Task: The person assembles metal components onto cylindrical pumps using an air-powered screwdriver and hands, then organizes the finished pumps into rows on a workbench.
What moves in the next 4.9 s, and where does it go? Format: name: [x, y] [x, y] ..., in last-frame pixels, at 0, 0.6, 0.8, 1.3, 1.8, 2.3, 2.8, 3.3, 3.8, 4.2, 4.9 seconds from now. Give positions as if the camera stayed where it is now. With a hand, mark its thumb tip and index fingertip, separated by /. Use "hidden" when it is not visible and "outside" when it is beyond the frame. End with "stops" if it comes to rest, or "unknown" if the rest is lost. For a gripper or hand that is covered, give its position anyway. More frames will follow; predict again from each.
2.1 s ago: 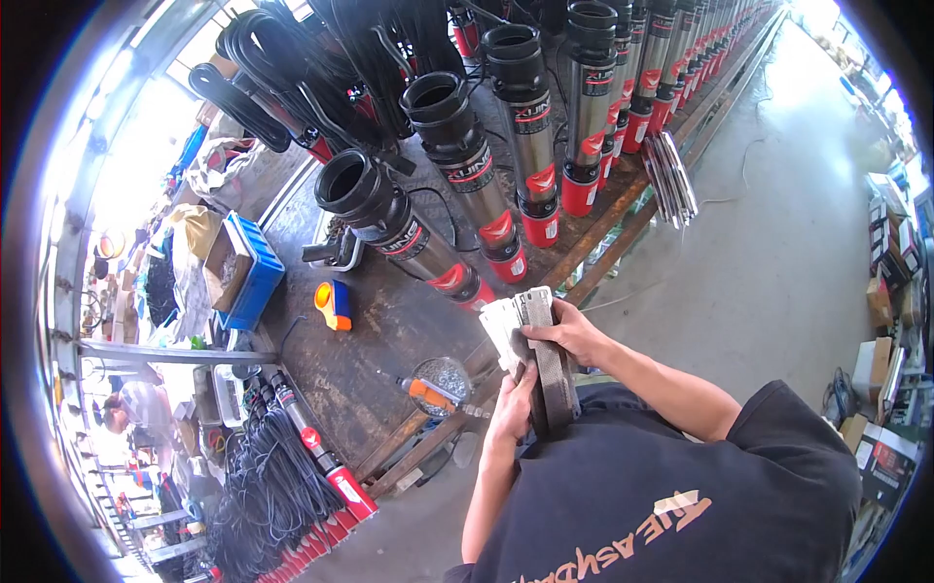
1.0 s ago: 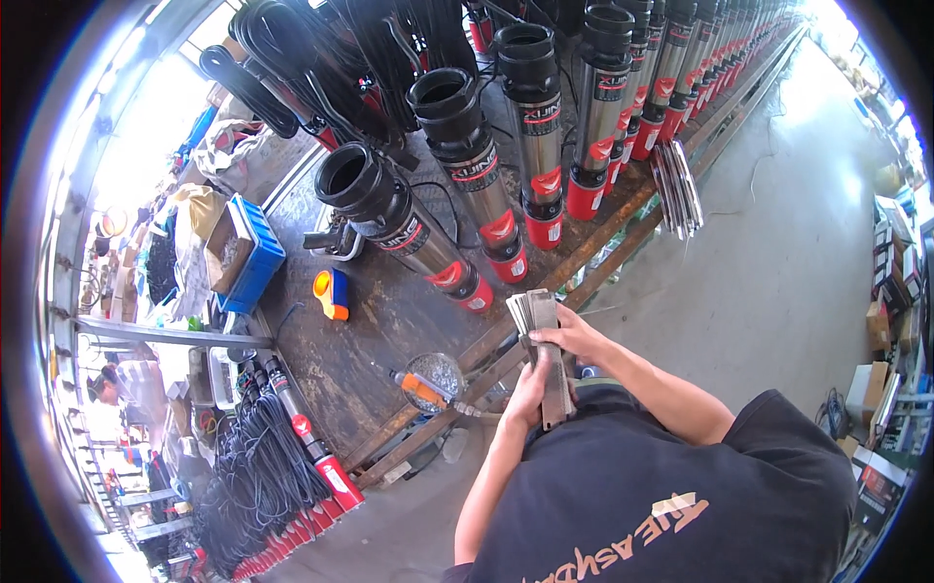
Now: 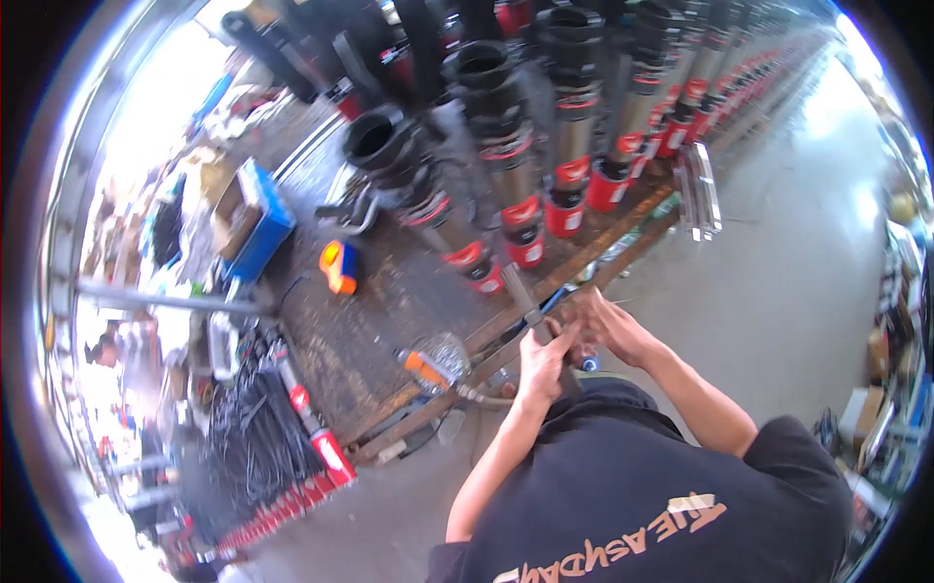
stack of flat metal strips: [536, 321] [641, 275] [666, 222] stops
orange air screwdriver: [428, 370] [428, 370] [428, 370] [486, 346] [587, 297] [617, 259] [615, 235] stops
round dish of screws: [439, 360] [439, 360] [439, 360] [439, 360] [587, 290] [625, 259] [614, 240] stops
steel pump with red base: [430, 213] [430, 213] [430, 213] [430, 213] [430, 213] [430, 213] [430, 213] [370, 351] [429, 431] [419, 424] [401, 425]
coiled black power cable: hidden hidden hidden hidden hidden hidden hidden [361, 39] [272, 10] [363, 311] [381, 298]
left hand: [576, 322]/[560, 337] [386, 364]/[383, 379] [399, 349]/[407, 357] [461, 338]/[462, 349] [571, 280]/[550, 291] [614, 249]/[590, 249] [352, 152]/[286, 124] [284, 389]/[273, 390] [449, 564]/[445, 558] [429, 570]/[420, 551] [400, 554]/[361, 538]
right hand: [593, 294]/[572, 308] [636, 326]/[642, 322] [656, 259]/[666, 258] [641, 271]/[667, 244] [606, 327]/[611, 263] [613, 294]/[651, 253] [608, 270]/[647, 230] [389, 174]/[410, 126] [282, 77]/[294, 30] [409, 282]/[412, 264] [368, 292]/[370, 277]

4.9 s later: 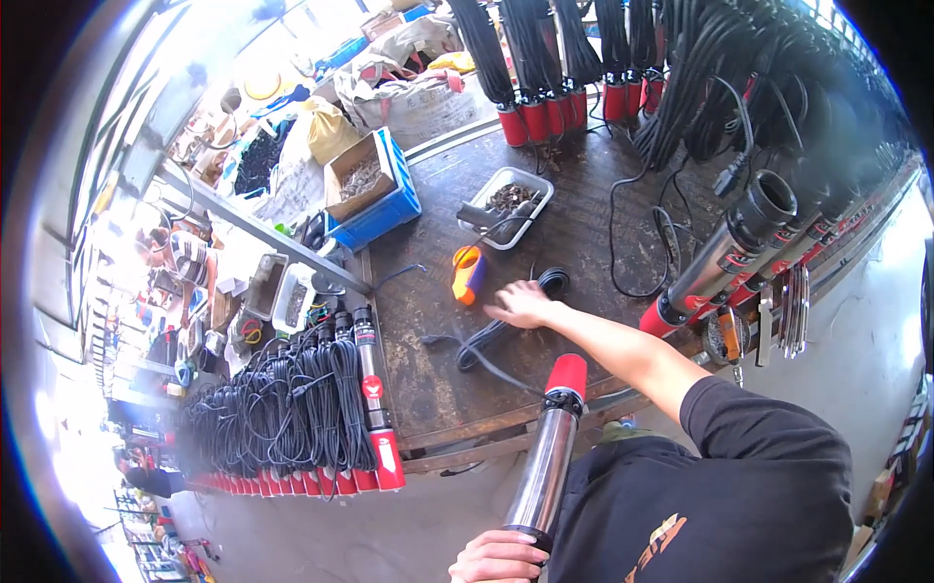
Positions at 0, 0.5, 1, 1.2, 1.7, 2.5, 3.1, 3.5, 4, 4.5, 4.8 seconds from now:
steel pump with red base: [544, 463] [535, 458] [538, 455] [527, 467] [502, 457] [551, 431] [516, 408] [618, 462] [677, 467] [672, 483] [672, 483]
coiled black power cable: [506, 321] [576, 340] [569, 335] stops
single flat metal strip: hidden hidden hidden hidden hidden hidden hidden hidden hidden [791, 329] [670, 364]
left hand: outside/[528, 579] outside/[507, 574] outside/[506, 577] [477, 582]/[467, 573] [440, 563]/[418, 538] [503, 502]/[497, 466] [340, 422]/[356, 411] [736, 559]/[746, 547] [742, 576]/[761, 555] [585, 416]/[582, 412] [614, 364]/[621, 326]
right hand: [497, 311]/[499, 295] [569, 346]/[575, 326] [551, 285]/[537, 301] [559, 380]/[545, 388] [597, 363]/[582, 365] [623, 395]/[604, 414] [607, 386]/[599, 394] [620, 379]/[598, 397] [755, 327]/[767, 329] [776, 342]/[786, 345] [670, 371]/[669, 370]

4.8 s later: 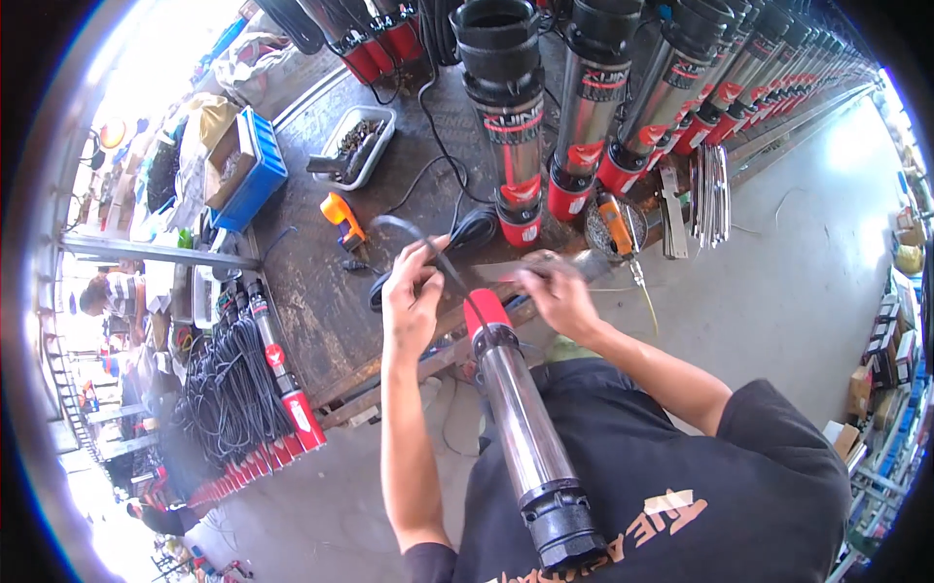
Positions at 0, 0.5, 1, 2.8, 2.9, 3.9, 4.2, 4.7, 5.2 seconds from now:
steel pump with red base: [521, 420] [521, 420] [526, 417] [419, 284] [419, 284] [414, 281] [434, 269] [433, 281] [431, 286]
single flat metal strip: [525, 271] [492, 331] [497, 333] [466, 284] [466, 281] [460, 289] [459, 285] [463, 295] [463, 296]
left hand: [440, 285]/[437, 242] [453, 361]/[467, 337] [488, 379]/[483, 340] [465, 275]/[451, 283] [463, 274]/[459, 284] [459, 289]/[456, 295] [470, 289]/[456, 285] [474, 292]/[455, 294] [477, 294]/[456, 295]
right hand: [525, 279]/[527, 278] [522, 328]/[511, 306] [536, 366]/[514, 335] [468, 280]/[460, 272] [467, 270]/[458, 272] [458, 282]/[460, 277] [470, 277]/[477, 270] [608, 235]/[603, 231] [537, 268]/[541, 263]

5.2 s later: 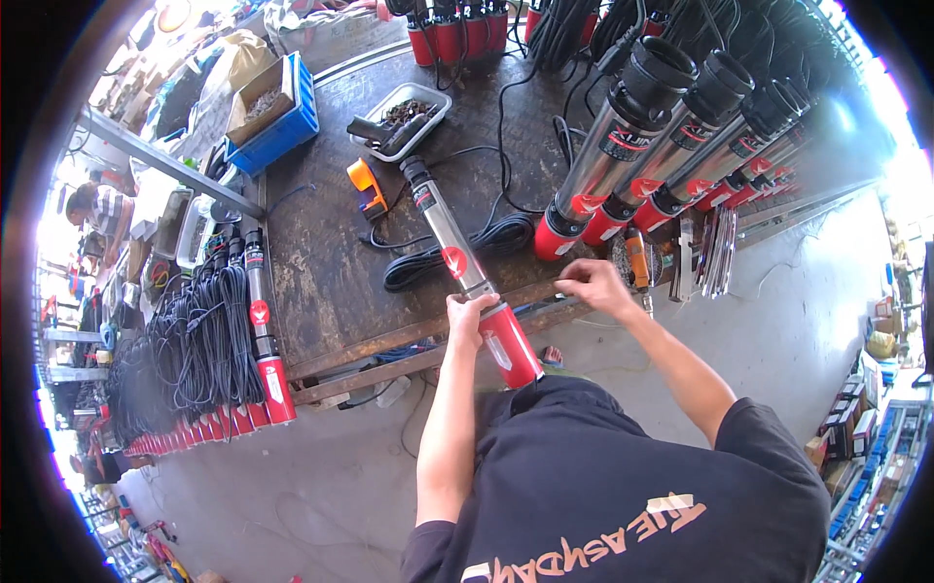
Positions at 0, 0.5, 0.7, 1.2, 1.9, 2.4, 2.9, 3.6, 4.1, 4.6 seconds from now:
orange air screwdriver: [636, 261] [636, 261] [636, 261] [637, 244] [594, 302] [542, 249] [538, 251] [534, 256] [534, 260] [598, 281]
left hand: [496, 294]/[472, 291] [495, 293]/[473, 289] [492, 296]/[468, 292] [491, 292]/[471, 287] [493, 295]/[470, 290] [498, 294]/[476, 290] [497, 293]/[475, 289] [497, 293]/[473, 288] [497, 296]/[472, 291] [477, 295]/[454, 286]
right hand: [565, 281]/[568, 278] [488, 280]/[493, 277] [553, 253]/[553, 262] [655, 244]/[646, 235] [561, 285]/[570, 253] [512, 246]/[520, 233] [510, 247]/[519, 240] [504, 256]/[512, 242] [502, 262]/[509, 249] [543, 272]/[549, 264]

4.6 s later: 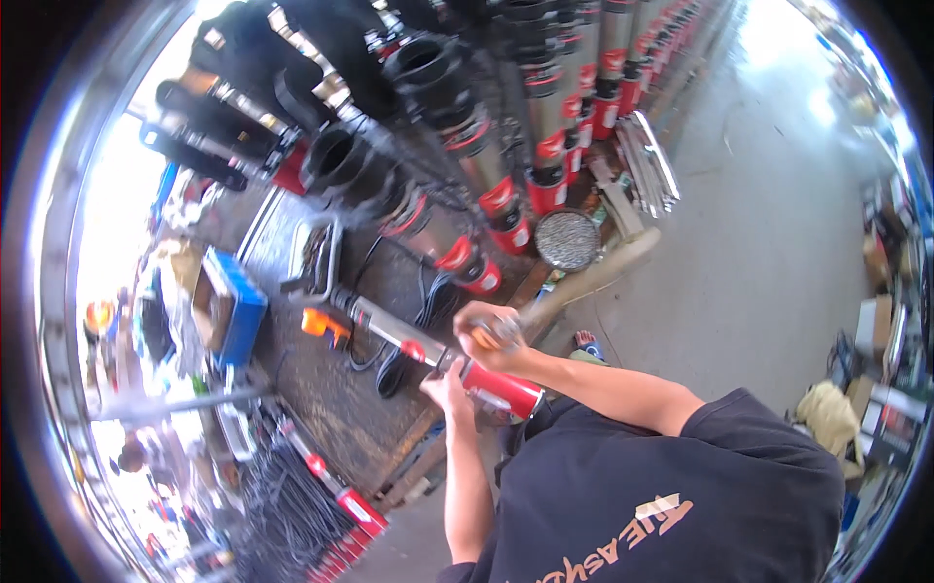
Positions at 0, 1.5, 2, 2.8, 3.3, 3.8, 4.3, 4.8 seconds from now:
orange air screwdriver: [490, 334] [555, 353] [472, 355] [464, 336] [589, 318] [642, 361] [585, 347] [409, 376]
single flat metal strip: [451, 364] [455, 364] [455, 364] [459, 361] [487, 381] [480, 385] stops
left hand: [455, 361]/[435, 364] [479, 356]/[496, 352] [466, 357]/[470, 355] [451, 346]/[458, 352] [486, 352]/[475, 369] [566, 243]/[568, 248] [510, 295]/[521, 299] [407, 359]/[413, 351]
right hand: [468, 332]/[466, 324] [535, 344]/[533, 321] [466, 346]/[460, 332] [454, 338]/[450, 331] [565, 317]/[565, 301] [610, 340]/[614, 328] [557, 328]/[560, 306] [408, 357]/[398, 339]

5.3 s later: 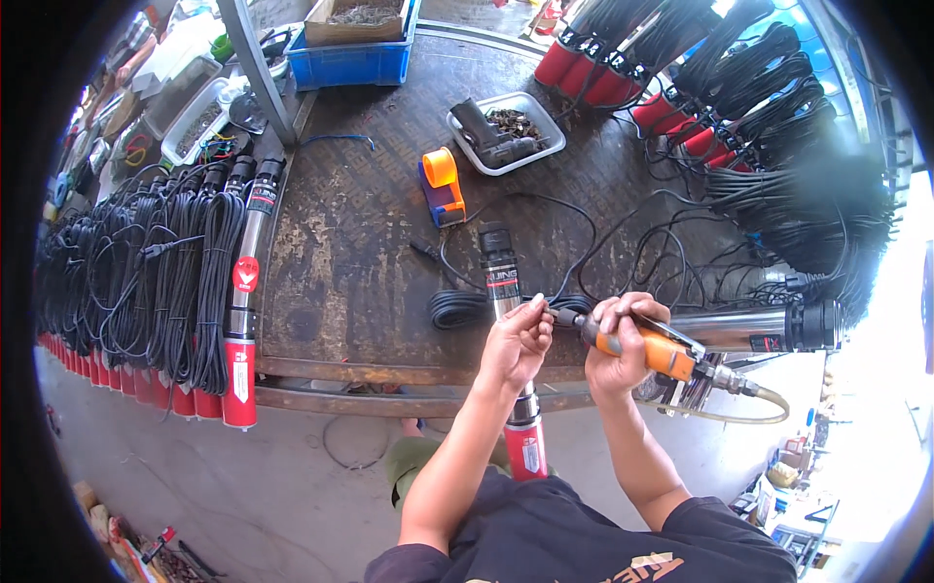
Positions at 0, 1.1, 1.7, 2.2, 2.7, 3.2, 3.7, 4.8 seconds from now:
orange air screwdriver: [652, 348] [566, 228] [563, 236] [599, 267] [603, 269] [563, 233] [529, 234] [585, 365]
steel pump with red base: [514, 354] [514, 354] [514, 354] [514, 354] [514, 354] [514, 354] [523, 357] [445, 359]
left hand: [533, 298]/[541, 303] [509, 265]/[518, 262] [467, 286]/[466, 291] [497, 267]/[506, 270] [506, 263]/[517, 267] [500, 258]/[508, 255] [549, 378]/[500, 357] [467, 392]/[420, 372]
right hand: [624, 323]/[639, 305] [530, 226]/[538, 212] [524, 227]/[533, 220] [565, 249]/[574, 235] [567, 253]/[576, 235] [530, 227]/[535, 213] [491, 239]/[492, 231] [576, 344]/[547, 346]

